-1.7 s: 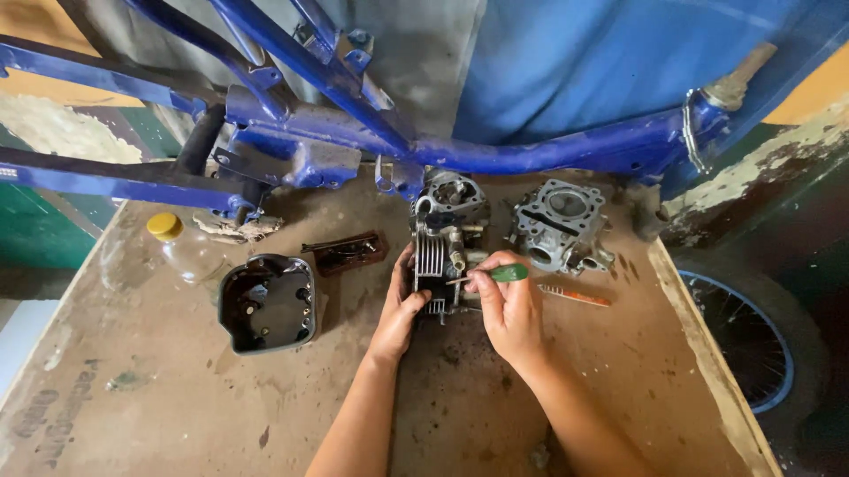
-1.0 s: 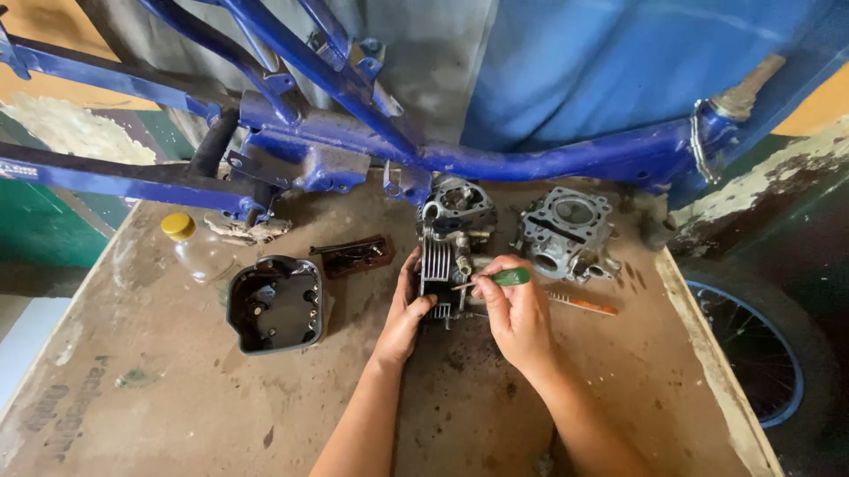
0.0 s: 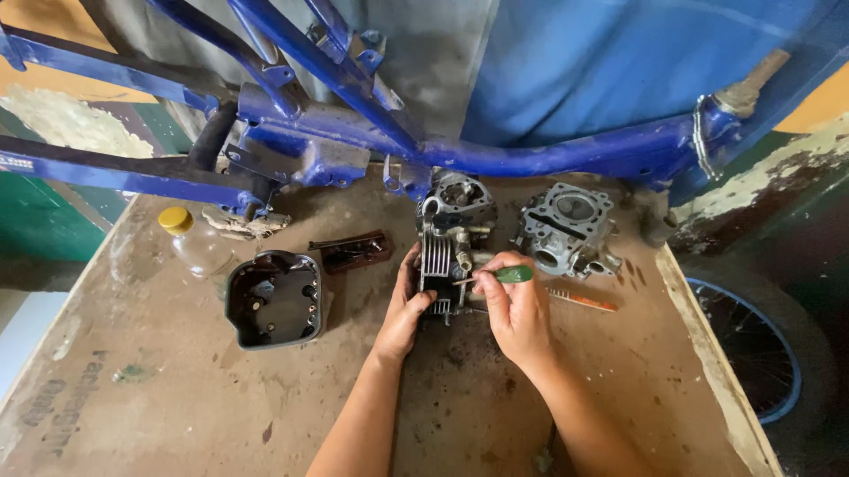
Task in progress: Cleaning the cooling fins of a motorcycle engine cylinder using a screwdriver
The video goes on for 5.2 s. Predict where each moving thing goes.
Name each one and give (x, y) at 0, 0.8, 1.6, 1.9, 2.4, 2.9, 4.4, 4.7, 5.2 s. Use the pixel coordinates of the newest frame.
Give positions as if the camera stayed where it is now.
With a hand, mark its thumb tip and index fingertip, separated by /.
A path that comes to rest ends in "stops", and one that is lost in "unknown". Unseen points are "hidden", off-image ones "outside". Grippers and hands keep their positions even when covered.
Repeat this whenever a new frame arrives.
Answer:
right hand: (484, 272)/(489, 266) (481, 273)/(484, 263) (485, 258)/(487, 247) (493, 260)/(497, 248) (486, 264)/(491, 257) (482, 265)/(489, 256) (497, 260)/(504, 249) (488, 263)/(497, 253) (469, 273)/(476, 261)

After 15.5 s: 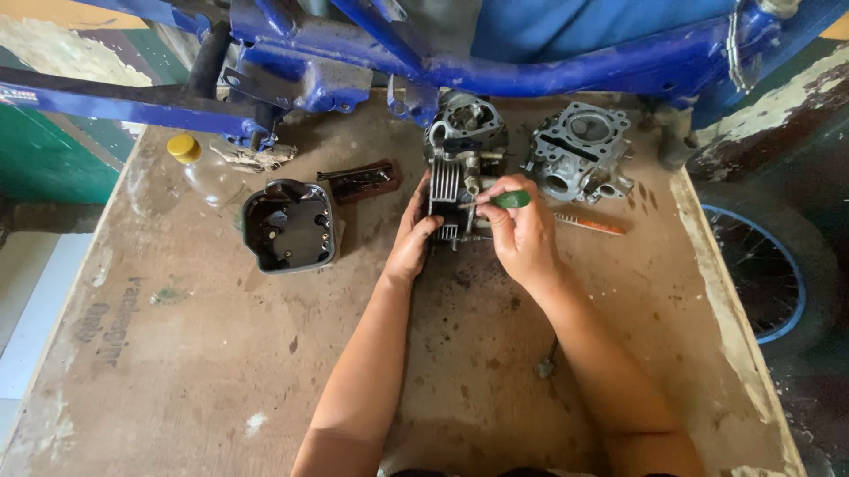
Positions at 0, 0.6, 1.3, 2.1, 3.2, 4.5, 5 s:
right hand: (483, 201)/(492, 193) (482, 199)/(491, 191) (474, 211)/(477, 202) (474, 207)/(481, 199) (479, 206)/(486, 197) (492, 195)/(500, 189) (496, 194)/(502, 189)

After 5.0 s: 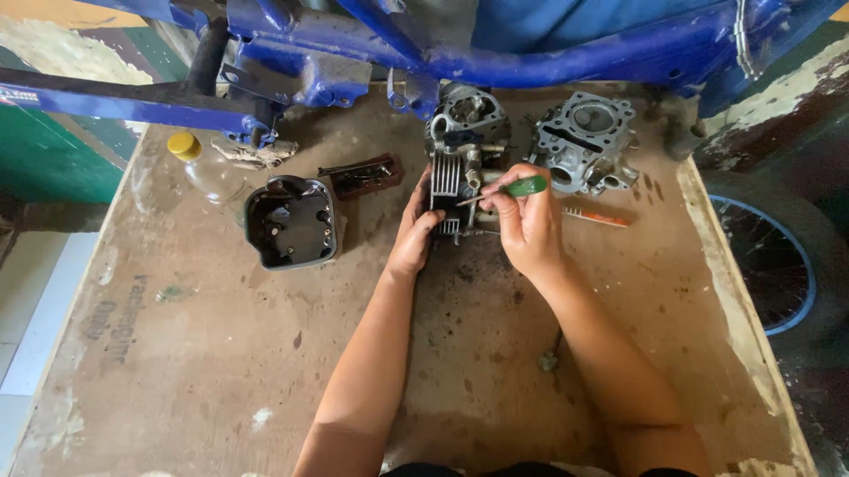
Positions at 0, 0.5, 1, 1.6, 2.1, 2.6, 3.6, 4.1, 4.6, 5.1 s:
green-handled screwdriver: (505, 191) (503, 193) (502, 190) (501, 194) (520, 184) (506, 189) (490, 206) (494, 199) (509, 196) (506, 190)
right hand: (496, 187)/(503, 182) (491, 190)/(498, 184) (494, 190)/(502, 182) (489, 191)/(496, 184) (508, 179)/(514, 170) (496, 188)/(505, 179) (475, 204)/(477, 195) (479, 202)/(484, 191) (500, 191)/(501, 183) (496, 186)/(502, 179)

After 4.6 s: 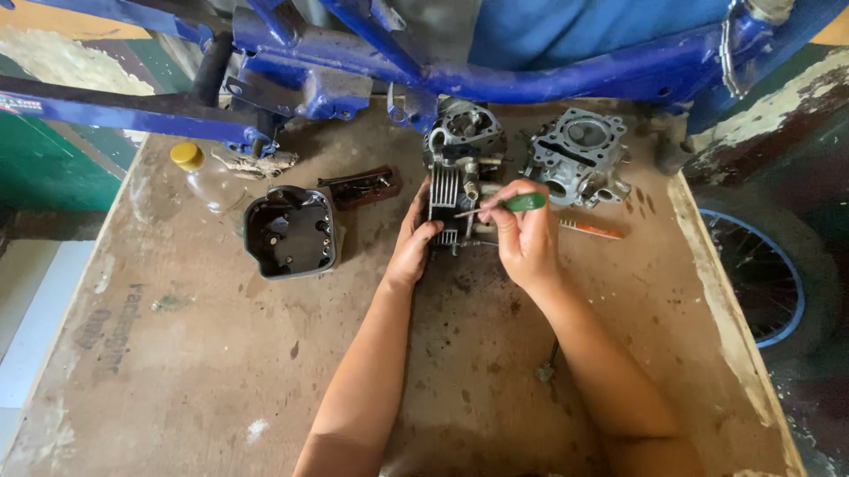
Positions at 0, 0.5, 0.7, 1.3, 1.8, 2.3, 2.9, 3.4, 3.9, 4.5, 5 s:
right hand: (495, 201)/(496, 194) (491, 196)/(497, 189) (486, 199)/(492, 193) (480, 210)/(487, 207) (489, 206)/(497, 202) (489, 205)/(495, 201) (495, 198)/(501, 192) (492, 201)/(499, 193) (485, 202)/(495, 194) stops

